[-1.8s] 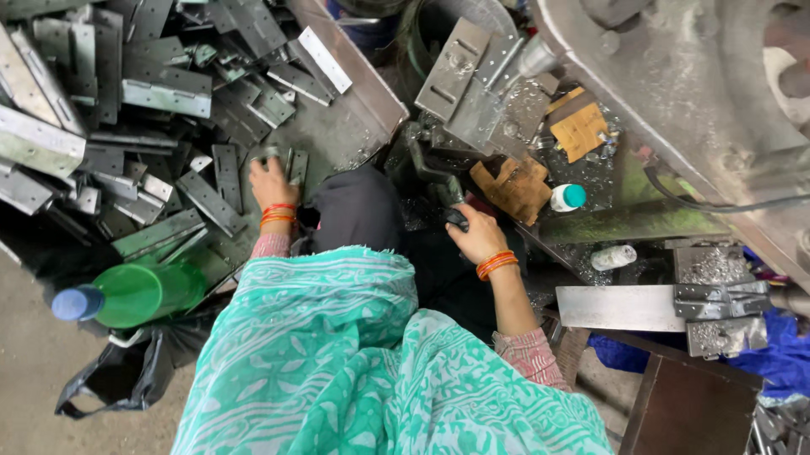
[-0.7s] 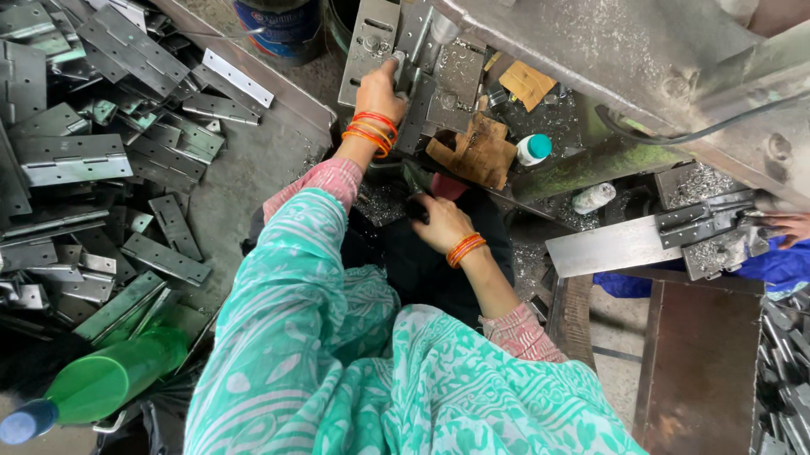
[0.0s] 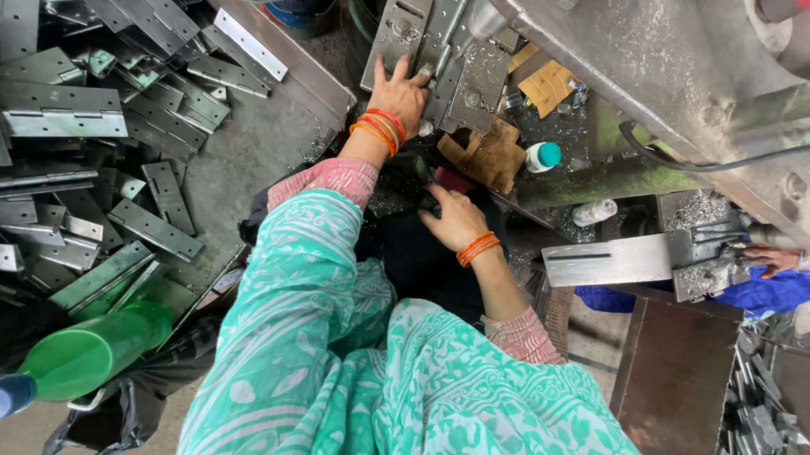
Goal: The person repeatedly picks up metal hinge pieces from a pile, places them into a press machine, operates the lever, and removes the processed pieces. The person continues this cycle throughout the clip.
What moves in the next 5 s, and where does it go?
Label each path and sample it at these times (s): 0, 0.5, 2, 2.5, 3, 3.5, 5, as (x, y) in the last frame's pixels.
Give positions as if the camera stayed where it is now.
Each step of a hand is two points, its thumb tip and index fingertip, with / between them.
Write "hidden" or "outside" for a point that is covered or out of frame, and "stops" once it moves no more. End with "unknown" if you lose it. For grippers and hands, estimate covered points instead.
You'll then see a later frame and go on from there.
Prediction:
press lever with black grip: (429, 202) (417, 227) (421, 221) (415, 226) (428, 207) (424, 199) (426, 199)
steel hinge: (442, 61) (440, 54) (452, 32) (453, 22) (444, 35) (427, 72) (440, 61)
left hand: (412, 117)/(421, 91) (422, 107)/(418, 97) (441, 83)/(435, 75) (438, 63)/(431, 59) (430, 81)/(426, 73) (418, 113)/(411, 106) (419, 115)/(423, 91)
right hand: (424, 217)/(432, 189) (411, 236)/(414, 209) (414, 228)/(415, 204) (409, 236)/(411, 212) (422, 218)/(426, 196) (412, 208)/(422, 180) (424, 224)/(428, 191)

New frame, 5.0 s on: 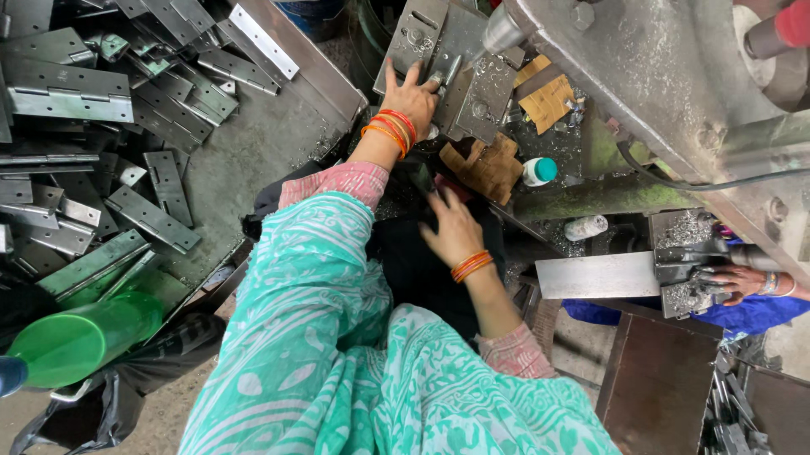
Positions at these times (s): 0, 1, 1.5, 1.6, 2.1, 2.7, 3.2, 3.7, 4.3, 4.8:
press lever with black grip: (428, 206) (419, 229) (426, 227) (418, 233) (433, 208) (422, 217) (425, 199) (423, 197) (424, 203) (425, 205)
steel hinge: (449, 73) (457, 55) (465, 47) (468, 47) (461, 36) hidden hidden hidden hidden hidden
shiny steel hinge: (259, 44) (259, 44) (259, 44) (259, 44) (259, 44) (259, 44) (254, 49) (248, 83) (254, 102) (434, 96)
left hand: (425, 124)/(430, 101) (439, 99)/(435, 91) (452, 85)/(445, 83) (458, 86)/(449, 84) (449, 83)/(440, 77) (422, 68)/(407, 49) (277, 71)/(242, 58) (259, 102)/(223, 88) (259, 111)/(219, 88) (445, 152)/(457, 140)
right hand: (424, 231)/(430, 199) (410, 240)/(415, 215) (418, 236)/(428, 210) (411, 240)/(416, 216) (429, 219)/(436, 196) (411, 226)/(415, 198) (413, 208)/(418, 185) (414, 205)/(417, 184) (415, 210)/(420, 191) (420, 214)/(424, 194)

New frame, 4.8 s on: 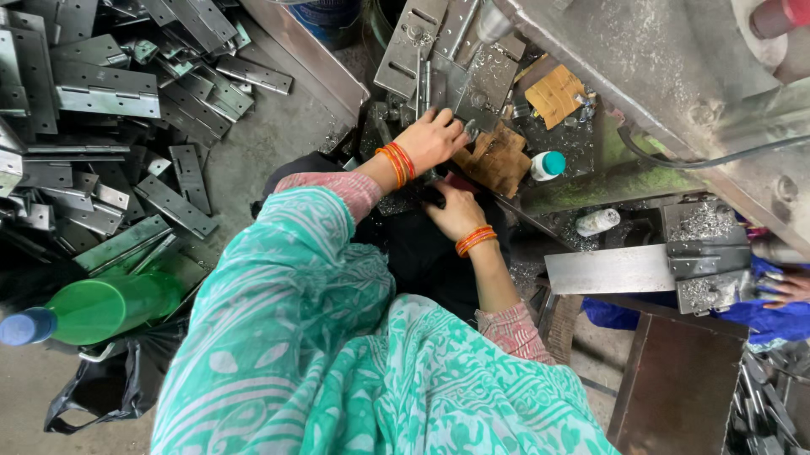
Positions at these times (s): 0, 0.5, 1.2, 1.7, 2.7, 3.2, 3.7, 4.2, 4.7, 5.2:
press lever with black grip: (432, 197) (430, 198) (417, 225) (417, 226) (419, 222) (425, 214) (422, 214) (431, 200) (454, 213) (454, 213)
shiny steel hinge: (433, 86) (445, 69) (446, 68) (453, 50) (459, 44) (464, 32) (455, 32) (436, 83) (452, 94) (447, 91)
left hand: (449, 145)/(461, 133) (424, 119)/(433, 105) (424, 114)/(425, 103) (437, 90)/(436, 84) (448, 85)/(444, 72) (451, 68)/(444, 62) (442, 72)/(439, 63) (425, 129)/(423, 114) (426, 93)/(426, 81) (426, 79)/(419, 56)
right hand: (426, 205)/(430, 186) (422, 209)/(431, 186) (412, 234)/(415, 209) (413, 232)/(418, 206) (414, 229)/(416, 207) (417, 226)/(423, 199) (418, 224)/(423, 199) (422, 208)/(430, 184) (471, 149)/(481, 131) (462, 132)/(465, 120)

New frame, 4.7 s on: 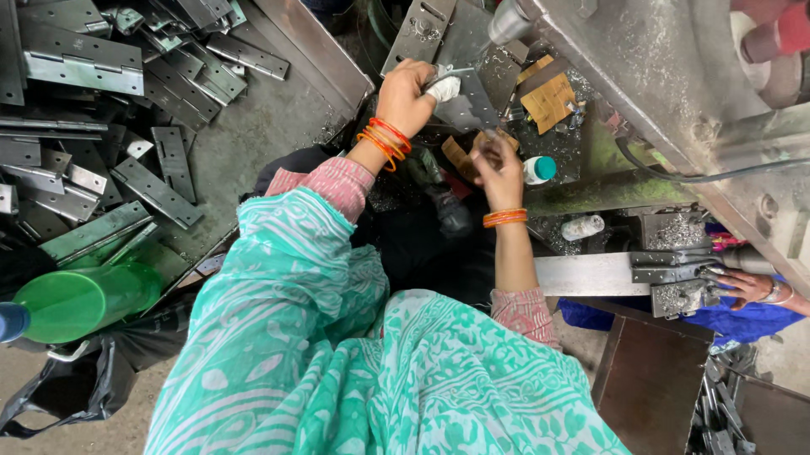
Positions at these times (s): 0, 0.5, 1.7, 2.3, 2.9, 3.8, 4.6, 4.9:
press lever with black grip: (453, 217) (453, 217) (437, 202) (434, 204) (418, 223) (422, 212) (416, 199) (419, 199)
shiny steel hinge: (463, 99) (457, 96) (461, 60) (462, 50) (464, 45) hidden hidden hidden
dark steel hinge: (180, 96) (180, 96) (180, 96) (180, 96) (180, 96) (180, 96) (162, 109) (222, 120)
left hand: (433, 95)/(434, 83) (433, 80)/(427, 56) (443, 98)/(437, 92) (444, 90)/(439, 84) (450, 96)/(444, 88) (407, 63)/(397, 46) (195, 117)/(146, 120) (248, 133)/(220, 127)
right hand: (474, 154)/(485, 136) (466, 136)/(471, 124) (431, 214)/(441, 190) (427, 215)/(437, 190) (411, 229)/(416, 203) (413, 220)/(418, 194) (410, 206)/(414, 184) (412, 206)/(417, 187)

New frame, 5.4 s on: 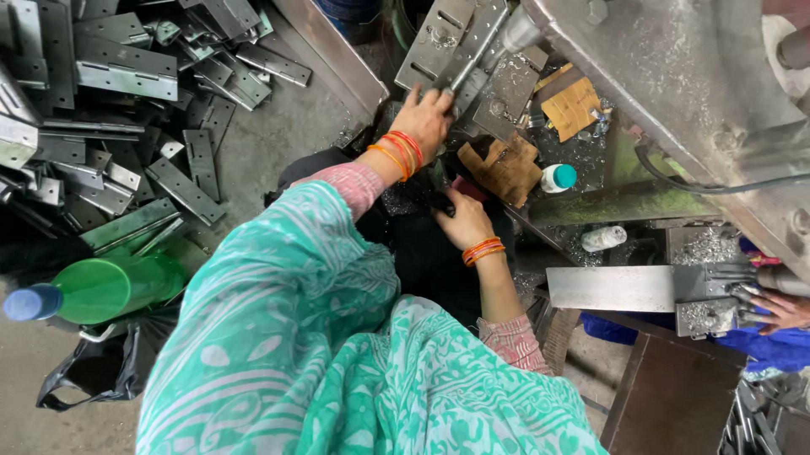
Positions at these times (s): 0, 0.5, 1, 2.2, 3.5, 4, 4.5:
press lever with black grip: (443, 203) (443, 204) (426, 230) (444, 199) (428, 219) (443, 200) (466, 220)
dark steel hinge: (468, 66) (472, 74) (478, 72) (481, 50) (491, 26) (464, 82) (467, 85)
left hand: (441, 133)/(447, 116) (453, 128)/(451, 118) (463, 118)/(468, 107) (465, 88)/(463, 82) (469, 72)/(465, 66) (439, 133)/(439, 125) (449, 112)/(456, 96)
right hand: (434, 211)/(443, 192) (435, 215)/(443, 193) (418, 237)/(422, 215) (440, 210)/(451, 188) (421, 227)/(427, 203) (436, 209)/(444, 188) (469, 172)/(483, 150)

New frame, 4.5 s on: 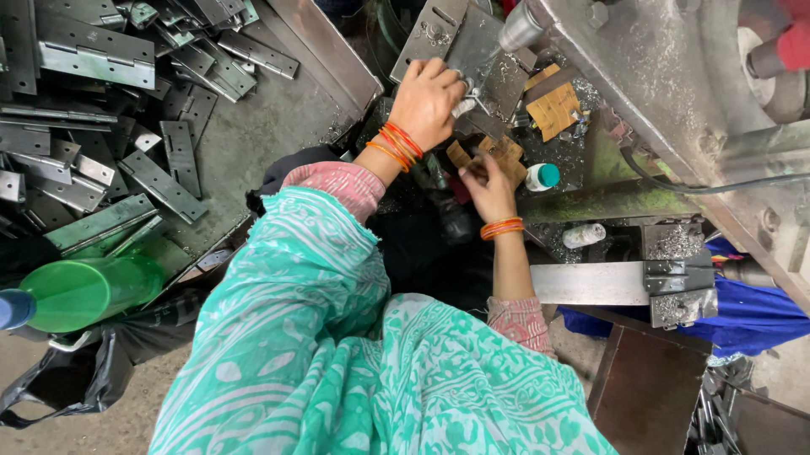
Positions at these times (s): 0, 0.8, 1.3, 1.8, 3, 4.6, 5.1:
press lever with black grip: (456, 221) (456, 221) (427, 224) (443, 199) (421, 220) (425, 188) (423, 183)
dark steel hinge: (466, 86) (464, 84) (471, 67) (469, 59) (479, 44) hidden hidden
left hand: (444, 112)/(453, 95) (446, 128)/(444, 101) (442, 111)/(448, 93) (450, 100)/(446, 90) (457, 95)/(454, 86) unknown
right hand: (462, 172)/(476, 150) (454, 143)/(462, 112) (419, 232)/(429, 204) (435, 210)/(445, 186) (415, 227)/(419, 203) (417, 195)/(421, 176) (411, 191)/(418, 171)

